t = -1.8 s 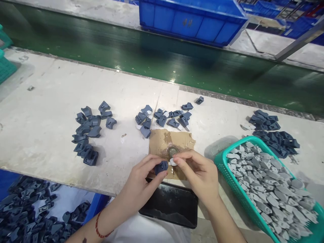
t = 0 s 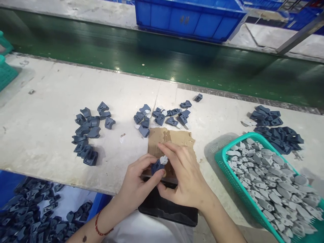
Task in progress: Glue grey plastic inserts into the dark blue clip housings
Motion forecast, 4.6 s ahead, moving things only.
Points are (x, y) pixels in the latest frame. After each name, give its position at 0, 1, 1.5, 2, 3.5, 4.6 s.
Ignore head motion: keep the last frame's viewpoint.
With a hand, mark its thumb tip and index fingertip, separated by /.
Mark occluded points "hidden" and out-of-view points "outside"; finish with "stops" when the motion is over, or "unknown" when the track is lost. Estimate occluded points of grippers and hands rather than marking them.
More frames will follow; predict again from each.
dark blue clip housing: (157, 167) (160, 172) (160, 171) (166, 168) (198, 138) (198, 138)
grey plastic insert: (164, 160) (165, 166) (167, 163) (173, 158) (194, 132) (194, 132)
dark blue clip housing: (89, 157) (89, 157) (89, 157) (89, 157) (89, 157) (80, 159)
left hand: (162, 168)/(161, 169) (164, 173)/(163, 177) (165, 175)/(163, 169) (164, 174)/(166, 165) (150, 169)/(160, 170) (89, 157)/(87, 153)
right hand: (163, 175)/(158, 146) (160, 173)/(159, 162) (164, 169)/(159, 156) (162, 165)/(166, 157) (226, 156)/(225, 157) (220, 160)/(225, 158)

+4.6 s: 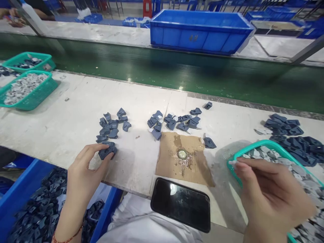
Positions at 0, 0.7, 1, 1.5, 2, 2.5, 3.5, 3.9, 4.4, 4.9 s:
dark blue clip housing: (105, 153) (162, 157) (168, 158) (170, 163) (173, 166) (172, 166) (179, 174) (183, 178) (183, 176) (209, 146)
grey plastic insert: (233, 163) (187, 153) (179, 151) (187, 156) (182, 161) (179, 161) (188, 174) (192, 179) (189, 176) (212, 155)
left hand: (111, 152)/(109, 149) (168, 160)/(168, 152) (171, 161)/(173, 152) (175, 166)/(176, 160) (178, 167)/(183, 162) (177, 167)/(183, 162) (180, 176)/(187, 164) (184, 180)/(193, 168) (182, 179)/(188, 166) (175, 170)/(183, 161)
right hand: (232, 161)/(237, 159) (188, 150)/(189, 158) (181, 151)/(184, 159) (187, 149)/(189, 160) (182, 153)/(186, 167) (181, 156)/(185, 169) (189, 151)/(172, 155) (186, 152)/(167, 160) (185, 153)/(167, 160) (216, 136)/(201, 144)

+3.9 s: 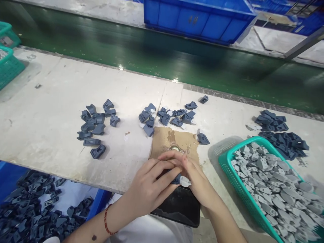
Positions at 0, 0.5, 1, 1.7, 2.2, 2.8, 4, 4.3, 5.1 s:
dark blue clip housing: (176, 179) (176, 176) (203, 144) (204, 130) (205, 135) stops
grey plastic insert: (185, 182) (182, 177) (206, 154) (199, 140) (195, 131) stops
dark blue clip housing: (98, 152) (98, 152) (98, 152) (98, 152) (98, 152) (98, 152) (161, 161) (164, 161) (167, 165)
grey plastic insert: hidden hidden hidden hidden hidden hidden (194, 152) (181, 152) (184, 153)
left hand: (176, 181)/(186, 168) (174, 179)/(181, 166) (167, 170)/(176, 161) (165, 168)/(174, 168) (161, 166)/(171, 169) (137, 160)/(145, 157) (163, 165)/(167, 156) (166, 165)/(169, 158) (169, 169)/(171, 161)
right hand: (180, 152)/(158, 160) (179, 152)/(159, 160) (212, 134)/(195, 141) (206, 137)/(210, 125) (260, 152)/(255, 149) (230, 155)/(228, 157) (197, 151)/(196, 150) (184, 153)/(181, 152) (187, 152)/(185, 153)

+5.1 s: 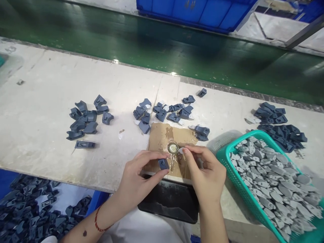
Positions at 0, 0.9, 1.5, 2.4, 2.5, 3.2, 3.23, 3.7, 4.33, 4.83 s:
dark blue clip housing: (164, 164) (164, 167) (164, 164) (162, 168) (161, 168) (164, 168) (163, 168) (163, 169) (162, 173) (160, 169)
grey plastic insert: (181, 151) (183, 165) (183, 166) (182, 166) (181, 166) (176, 167) (176, 167) (175, 167) (173, 170) (172, 170)
left hand: (166, 168)/(168, 160) (168, 172)/(166, 160) (168, 170)/(163, 161) (168, 173)/(162, 164) (168, 173)/(159, 166) (171, 174)/(173, 163) (171, 174)/(173, 163) (169, 174)/(172, 164) (169, 176)/(170, 168) (165, 174)/(169, 167)
right hand: (184, 150)/(183, 150) (186, 163)/(186, 162) (186, 161)/(186, 165) (186, 162)/(187, 165) (186, 163)/(187, 166) (180, 164)/(183, 170) (181, 164)/(183, 170) (178, 164)/(181, 173) (175, 166)/(178, 177) (176, 171)/(174, 176)

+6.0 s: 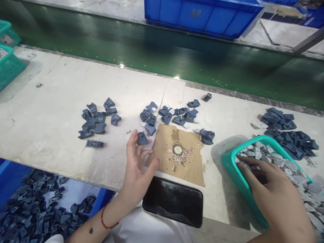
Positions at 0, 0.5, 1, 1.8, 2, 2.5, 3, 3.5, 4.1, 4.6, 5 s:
dark blue clip housing: (142, 138) (140, 134) (134, 137) (134, 137) (134, 137) (136, 123) stops
bunch of dark blue clip housings: (97, 122) (97, 122) (99, 120) (104, 133) (104, 140) (100, 143) stops
dark blue clip housing: hidden hidden hidden hidden hidden hidden (120, 119) (156, 149) (167, 164) (168, 166) (160, 163)
left hand: (156, 154)/(136, 130) (155, 159)/(148, 134) (111, 129)/(100, 106) (117, 139)/(117, 128) (120, 147)/(120, 134) (134, 126)/(134, 113) (124, 124)/(125, 112) (157, 154)/(154, 142) (172, 165)/(168, 158) (175, 171)/(174, 160) (170, 165)/(162, 160)
right hand: (239, 162)/(237, 162) (237, 163)/(236, 162) (236, 164)/(234, 159) (240, 166)/(236, 164) (240, 167)/(238, 166) (239, 165)/(238, 165) (250, 164)/(248, 156) (242, 165)/(242, 160) (242, 165)/(242, 160) (244, 164)/(246, 162) (240, 166)/(243, 161)

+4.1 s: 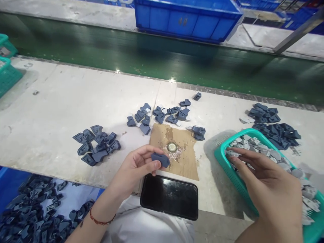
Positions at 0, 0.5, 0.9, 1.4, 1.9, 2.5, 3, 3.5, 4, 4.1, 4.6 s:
grey plastic insert: (233, 154) (233, 156) (232, 155) (241, 156) (182, 146) (174, 146) (177, 146) (173, 157) (170, 158) stops
left hand: (165, 160)/(161, 154) (168, 166)/(167, 157) (164, 162)/(157, 157) (165, 161)/(165, 158) (163, 160)/(169, 155) (169, 165)/(170, 158) (164, 160)/(169, 164) (167, 163)/(170, 165) (168, 163)/(170, 165) (167, 163)/(169, 166) (168, 165)/(168, 170)
right hand: (231, 157)/(232, 154) (232, 156)/(235, 155) (228, 158)/(232, 155) (235, 158)/(237, 151) (186, 146)/(181, 147) (176, 147)/(172, 147) (180, 146)/(174, 147) (177, 152)/(171, 155) (172, 156)/(167, 157) (170, 156)/(165, 158) (178, 155)/(171, 154)

